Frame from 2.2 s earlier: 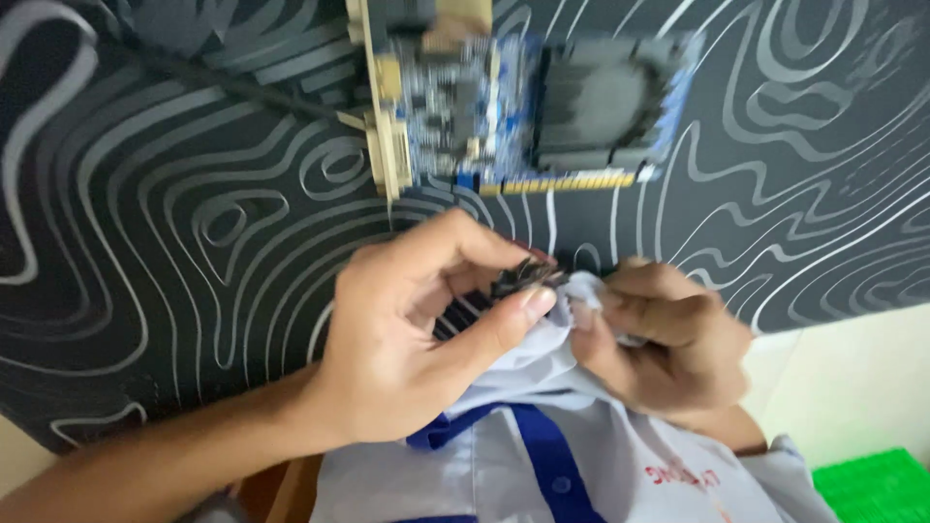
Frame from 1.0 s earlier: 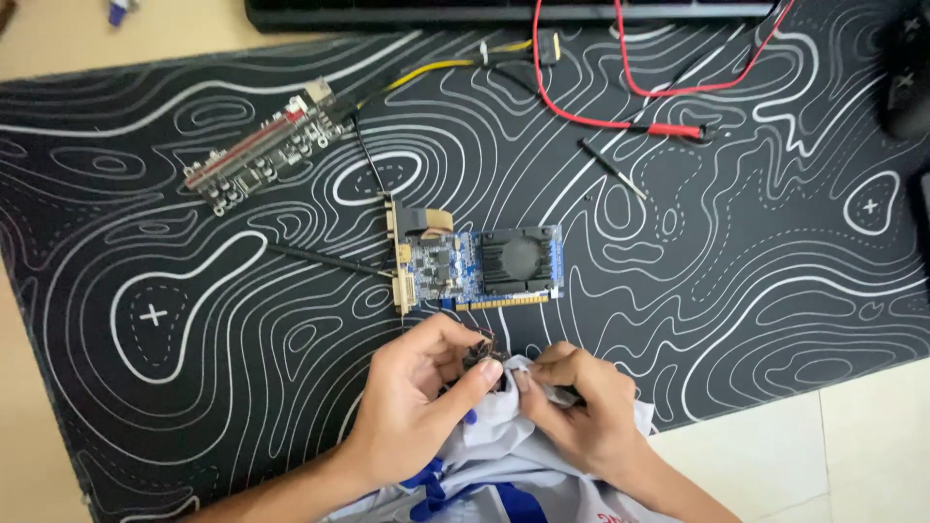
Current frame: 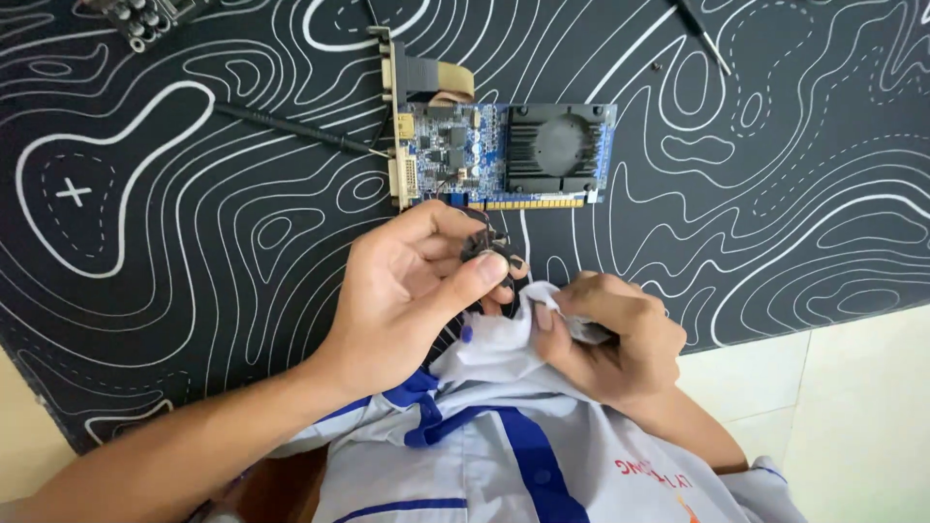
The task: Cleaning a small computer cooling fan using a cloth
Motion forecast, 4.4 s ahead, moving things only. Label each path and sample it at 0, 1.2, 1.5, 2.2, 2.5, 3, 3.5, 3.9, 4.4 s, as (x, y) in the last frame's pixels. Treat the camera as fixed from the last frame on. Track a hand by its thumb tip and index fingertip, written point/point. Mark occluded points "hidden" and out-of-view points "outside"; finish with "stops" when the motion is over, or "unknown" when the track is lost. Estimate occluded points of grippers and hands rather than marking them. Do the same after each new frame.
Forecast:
small black cooling fan: (491, 259) (505, 278) (509, 282) (514, 290) stops
white cleaning cloth: (501, 338) (512, 338) (515, 342) (521, 340) (523, 342) (523, 344) (523, 338) (520, 348) (524, 350)
thin metal-tipped tool with black handle: (593, 333) hidden hidden (602, 311) (604, 308) (608, 308) (605, 311) (606, 320) (614, 320)
left hand: (496, 269)/(486, 246) (509, 293)/(518, 266) (510, 294)/(520, 267) (518, 301)/(528, 273) (520, 301)/(528, 276) (520, 302)/(530, 276) (520, 303)/(527, 275) (512, 302)/(522, 272) (511, 298)/(521, 273)
right hand: (542, 312)/(567, 301) (548, 304)/(574, 289) (544, 302)/(570, 292) (552, 307)/(578, 308) (554, 305)/(579, 307) (554, 303)/(581, 308) (554, 307)/(585, 308) stops

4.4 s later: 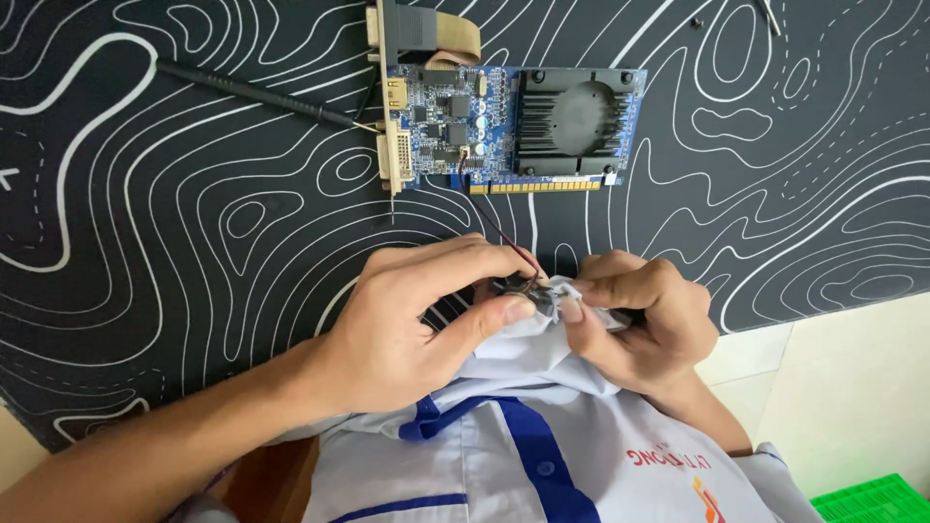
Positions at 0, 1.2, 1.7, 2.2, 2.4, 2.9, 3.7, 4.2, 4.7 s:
small black cooling fan: (523, 292) (518, 287) (511, 277) (513, 265) (529, 284) (547, 283) (536, 311) (542, 327) (526, 332)
white cleaning cloth: (529, 346) (533, 339) (573, 314) (604, 303) (616, 283) (638, 308) (591, 325) (597, 324) (564, 355)
thin metal-tipped tool with black handle: (628, 317) (628, 314) (686, 276) (728, 257) (751, 248) hidden hidden (667, 298) hidden
left hand: (521, 302)/(532, 271) (520, 296)/(530, 263) (515, 297)/(524, 264) (513, 284)/(525, 260) (533, 298)/(548, 273) (548, 301)/(555, 275) (550, 343)/(565, 299) (553, 355)/(572, 322) (538, 361)/(561, 333)
right hand: (569, 299)/(599, 297) (567, 298)/(596, 295) (643, 280)/(667, 251) (701, 221)/(711, 210) (758, 190)/(756, 192) (796, 243)/(715, 251) (626, 282)/(644, 303) (629, 291)/(631, 280) (685, 382)/(667, 379)

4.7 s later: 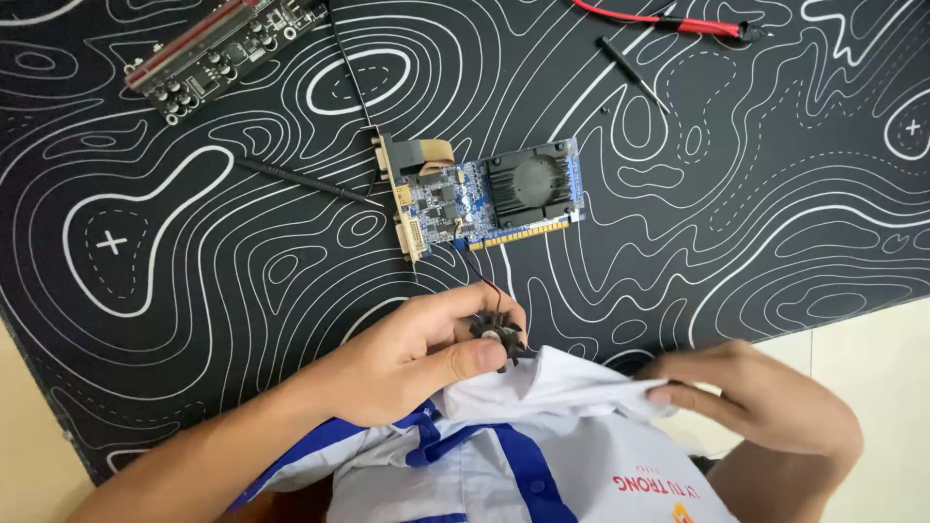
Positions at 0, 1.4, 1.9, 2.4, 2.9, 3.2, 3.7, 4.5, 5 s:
small black cooling fan: (496, 336) (451, 270) (479, 326) (474, 291) (481, 291) (483, 291) (480, 291) (478, 282) (471, 281)
white cleaning cloth: (552, 385) (430, 348) (537, 336) (508, 355) (495, 350) (498, 350) (503, 349) (499, 351) (483, 348)
left hand: (502, 352)/(527, 340) (464, 306)/(483, 272) (485, 338)/(517, 315) (482, 305)/(497, 282) (494, 306)/(500, 277) (494, 304)/(501, 275) (485, 300)/(494, 278) (485, 300)/(491, 264) (481, 294)/(484, 273)
right hand: (660, 398)/(649, 402) (575, 334)/(551, 229) (603, 291)/(570, 303) (568, 302)/(572, 299) (538, 317)/(552, 298) (542, 322)/(560, 295) (550, 304)/(563, 291) (540, 314)/(559, 297) (517, 313)/(534, 292)

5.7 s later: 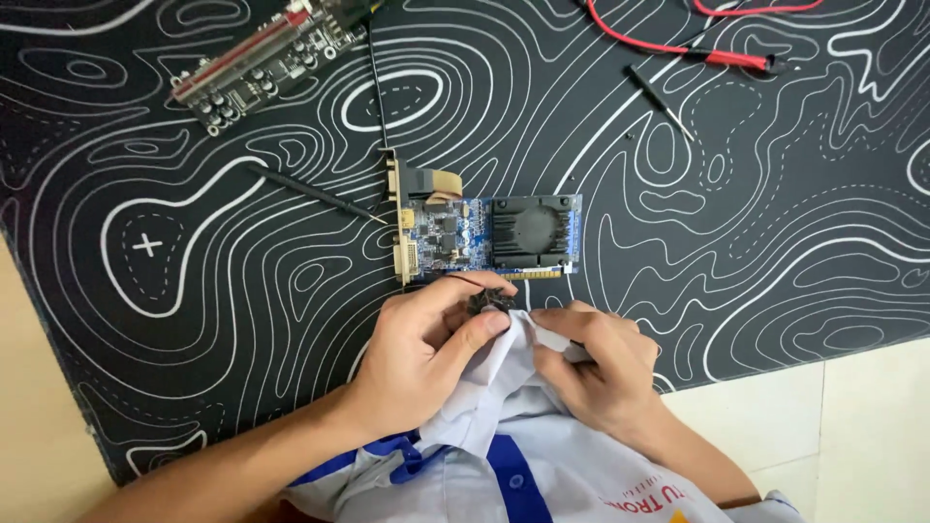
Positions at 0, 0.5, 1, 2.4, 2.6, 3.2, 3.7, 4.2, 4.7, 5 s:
small black cooling fan: (491, 304) (494, 305) (503, 321) (489, 309) (491, 308) (491, 309) (495, 312) (497, 318) stops
white cleaning cloth: (493, 375) (493, 375) (505, 381) (497, 384) (497, 379) (498, 381) (497, 388) stops
left hand: (499, 317)/(511, 293) (502, 321)/(515, 295) (506, 331)/(532, 303) (499, 322)/(518, 285) (498, 322)/(516, 286) (499, 322)/(512, 296) (502, 323)/(516, 295) (509, 326)/(518, 307) (514, 334)/(512, 316) (515, 337)/(520, 317)
right hand: (547, 333)/(543, 321) (546, 337)/(543, 323) (560, 330)/(556, 324) (534, 323)/(545, 324) (533, 323)/(540, 319) (535, 320)/(536, 321) (534, 324)/(538, 325) (529, 329)/(526, 333) stops

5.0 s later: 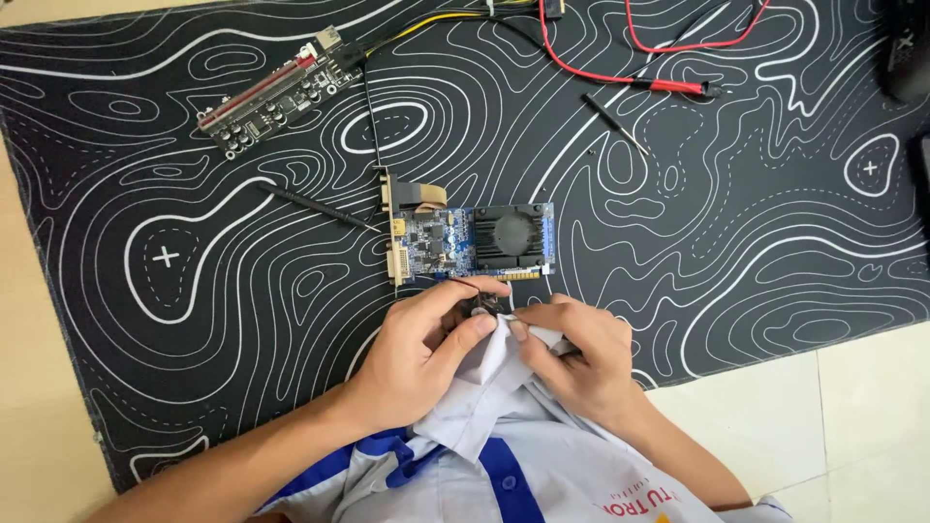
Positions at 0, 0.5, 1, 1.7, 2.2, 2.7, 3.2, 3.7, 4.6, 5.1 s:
left hand: (493, 319)/(498, 304) (487, 320)/(507, 295) (488, 319)/(507, 295) (488, 317)/(504, 293) (487, 319)/(504, 295) (485, 317)/(502, 294) (486, 318)/(498, 288) (486, 319)/(493, 284) (483, 316)/(498, 295) (483, 316)/(497, 297)
right hand: (515, 323)/(508, 323) (517, 324)/(522, 324) (518, 323)/(522, 323) (519, 321)/(521, 322) (518, 322)/(521, 323) (514, 327)/(518, 323) (531, 322)/(537, 318) (526, 316)/(534, 315) (514, 318)/(521, 317) (513, 320)/(520, 319)

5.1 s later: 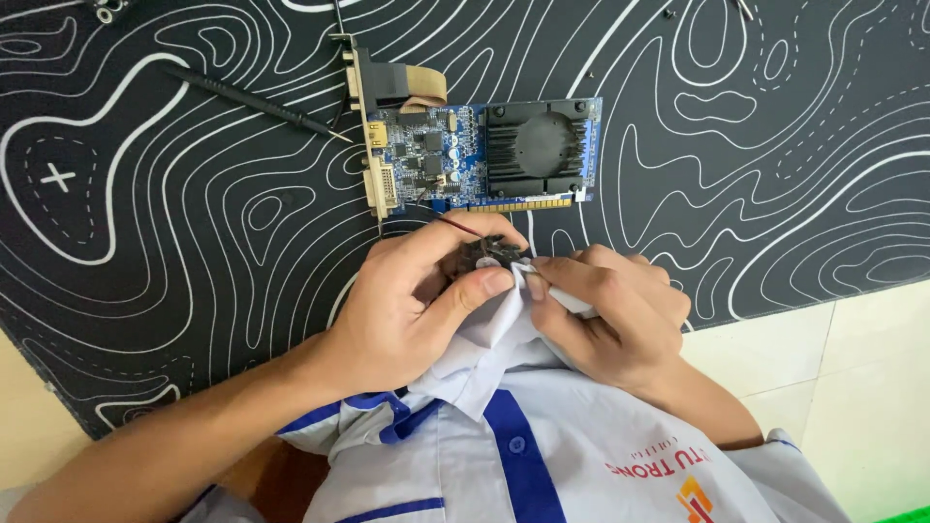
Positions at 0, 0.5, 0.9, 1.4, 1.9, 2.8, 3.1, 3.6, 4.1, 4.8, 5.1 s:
left hand: (501, 273)/(520, 243) (509, 282)/(524, 243) (510, 282)/(516, 253) (509, 280)/(514, 254) (506, 281)/(517, 253) (511, 289)/(521, 267) (513, 291)/(523, 268) (513, 288)/(522, 266) (506, 285)/(518, 259) (507, 288)/(520, 270) (506, 288)/(519, 271)
right hand: (538, 269)/(547, 269) (542, 273)/(555, 268) (543, 276)/(549, 264) (548, 268)/(555, 260) (546, 271)/(553, 265) (550, 279)/(556, 275) (553, 280)/(549, 280) (547, 280)/(547, 275) (542, 277)/(543, 272) (552, 287)/(565, 276) (546, 295)/(561, 283)

